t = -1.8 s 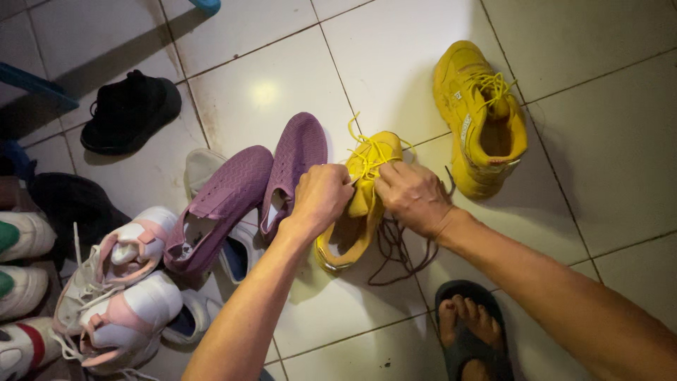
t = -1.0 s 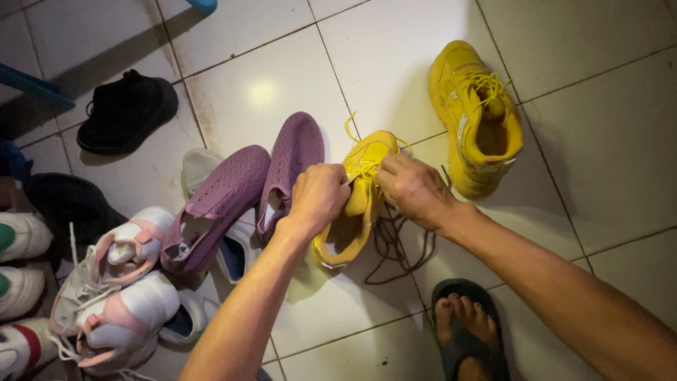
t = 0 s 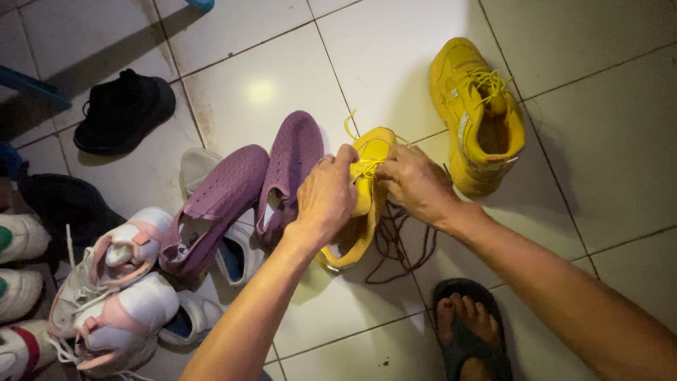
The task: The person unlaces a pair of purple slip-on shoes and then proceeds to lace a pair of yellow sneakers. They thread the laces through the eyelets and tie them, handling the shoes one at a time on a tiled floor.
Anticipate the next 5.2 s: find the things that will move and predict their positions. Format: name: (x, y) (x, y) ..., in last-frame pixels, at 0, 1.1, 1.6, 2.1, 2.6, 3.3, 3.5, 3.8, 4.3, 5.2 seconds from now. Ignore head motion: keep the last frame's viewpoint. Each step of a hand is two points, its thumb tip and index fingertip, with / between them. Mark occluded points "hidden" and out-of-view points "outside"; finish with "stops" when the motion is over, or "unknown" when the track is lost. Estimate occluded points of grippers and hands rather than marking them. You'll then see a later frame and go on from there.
yellow sneaker: (360, 199) (360, 189) (361, 193) (366, 206) (370, 201) (370, 205) (375, 204) stops
yellow shoelace: (368, 164) (371, 153) (369, 161) (365, 150) (399, 190) (374, 178) (396, 139) (413, 143) (387, 184) (403, 132)
left hand: (346, 182)/(350, 163) (347, 205)/(350, 180) (342, 209)/(353, 187) (351, 210)/(357, 204) (350, 210)/(364, 194) (349, 213)/(351, 208) (358, 210)/(359, 200) (361, 213)/(361, 209) (358, 214)/(360, 210) (360, 217)/(365, 210)
right hand: (382, 183)/(379, 173) (397, 159)/(400, 158) (382, 173)/(377, 164) (374, 177)/(372, 169) (420, 189)/(415, 185) (380, 164)/(378, 160) (420, 88)/(419, 99) (478, 40)/(468, 37) (399, 175)/(375, 163) (429, 96)/(427, 85)

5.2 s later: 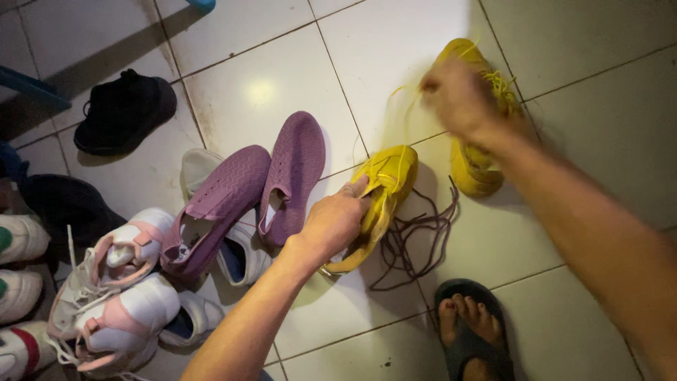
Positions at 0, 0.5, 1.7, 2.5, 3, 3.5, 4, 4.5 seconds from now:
yellow sneaker: (379, 207) (377, 212) (381, 215) (372, 205) (369, 206) (365, 200) (373, 201) (336, 238)
yellow shoelace: (404, 132) (386, 130) (394, 137) (383, 139) (380, 141) (379, 140) (380, 131) (383, 139)
left hand: (361, 218)/(367, 210) (357, 215)/(358, 209) (362, 216)/(362, 212) (357, 203)/(364, 193) (369, 206)/(364, 197) (381, 200)/(376, 197) (372, 200)/(370, 198) (308, 210)/(325, 201)
right hand: (430, 96)/(428, 84) (374, 176)/(378, 166) (362, 177)/(365, 174) (384, 176)/(397, 175) (385, 185)/(394, 184) (395, 181)/(398, 181) (405, 131)/(401, 117) (422, 153)/(419, 148)

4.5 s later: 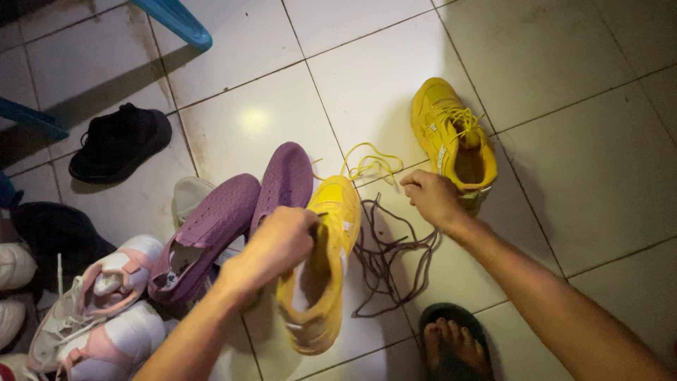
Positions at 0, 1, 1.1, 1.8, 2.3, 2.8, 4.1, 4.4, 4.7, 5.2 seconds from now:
yellow sneaker: (322, 259) (317, 145) (318, 146) (327, 145) stops
yellow sneaker: (455, 142) (407, 184) (390, 183) (418, 168) (391, 206) (374, 223) stops
dark purple shoelaces: (391, 254) (391, 254) (391, 254) (359, 246) (282, 211) (240, 213) stops
yellow shoelace: (458, 120) (458, 120) (458, 120) (458, 120) (458, 120) (458, 120) (458, 120) (368, 207) (369, 202) (376, 200)
left hand: (299, 237)/(315, 229) (288, 162)/(288, 128) (288, 160)/(290, 129) (343, 259)/(346, 251) (249, 217)/(252, 197) (354, 226)/(349, 227) (363, 244)/(366, 242) (360, 249)/(369, 238) (360, 248)/(374, 230) (364, 245)/(367, 225)
right hand: (405, 185)/(403, 180) (398, 191)/(402, 183) (383, 211)/(369, 193) (429, 182)/(413, 158) (376, 251)/(359, 216) (415, 186)/(405, 177) (421, 187)/(413, 176) (375, 230)/(375, 211) (367, 217)/(373, 217) (416, 166)/(413, 168)

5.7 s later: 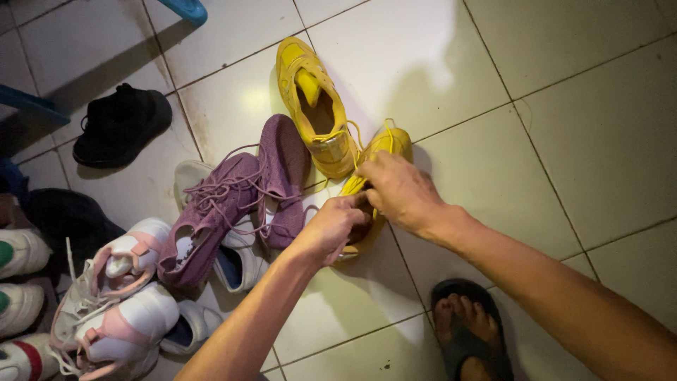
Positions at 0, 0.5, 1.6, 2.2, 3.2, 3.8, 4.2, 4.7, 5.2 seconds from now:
left hand: (369, 220)/(384, 202) (368, 218)/(377, 209) (374, 216)/(377, 198) (369, 217)/(367, 192) (369, 225)/(378, 204) (362, 208)/(360, 193) (352, 195)/(345, 184) (344, 189)/(342, 186) (352, 194)/(350, 186)
right hand: (370, 191)/(367, 177) (369, 195)/(352, 181) (371, 175)/(369, 170) (387, 155)/(383, 154) (368, 183)/(364, 175) (386, 188)/(391, 191) (370, 167)/(363, 161) (358, 162)/(364, 163) (370, 179)/(370, 173)

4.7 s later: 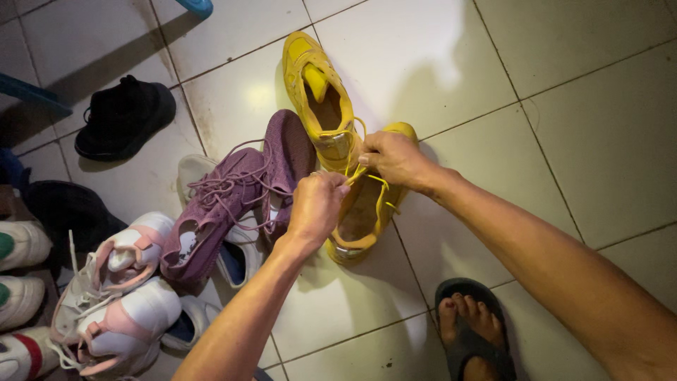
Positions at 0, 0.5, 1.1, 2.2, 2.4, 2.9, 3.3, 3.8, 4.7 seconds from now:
yellow sneaker: (368, 197) (371, 195) (377, 195) (383, 188) stops
yellow shoelace: (366, 178) (362, 173) (373, 167) (390, 171) (389, 176) (383, 172) (374, 180) (386, 166) (371, 180)
left hand: (347, 187)/(345, 184) (355, 191)/(353, 183) (357, 191)/(357, 189) (366, 195)/(365, 176) (366, 193)/(364, 177) (366, 197)/(362, 185) (354, 202)/(364, 187) (368, 202)/(363, 188) (359, 202)/(356, 190)
right hand: (362, 160)/(367, 161) (373, 176)/(374, 170) (363, 186)/(361, 195) (422, 134)/(417, 126) (416, 155)/(408, 133) (404, 200)/(392, 187) (380, 180)/(375, 176) (398, 142)/(377, 136) (384, 179)/(373, 175)

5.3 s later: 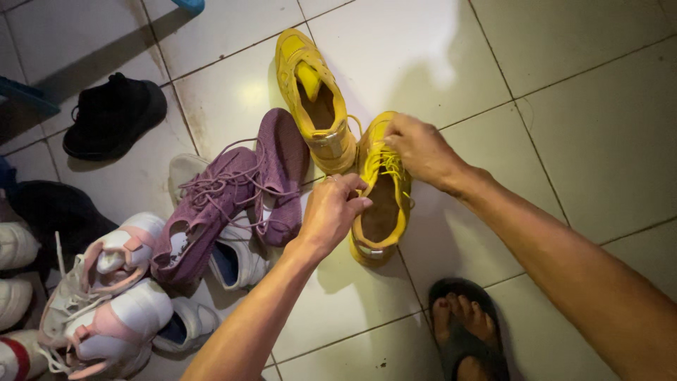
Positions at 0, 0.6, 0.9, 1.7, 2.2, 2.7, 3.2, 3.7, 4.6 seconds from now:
yellow shoelace: (385, 162) (371, 175) (374, 168) (389, 165) (388, 166) (390, 167) (389, 168) (389, 166) (399, 162)
right hand: (389, 139)/(391, 141) (372, 174)/(376, 170) (373, 146)/(372, 146) (432, 137)/(430, 113) (417, 155)/(405, 149) (415, 182)/(406, 179) (405, 179)/(401, 173) (401, 184)/(404, 181) (420, 136)/(424, 142)

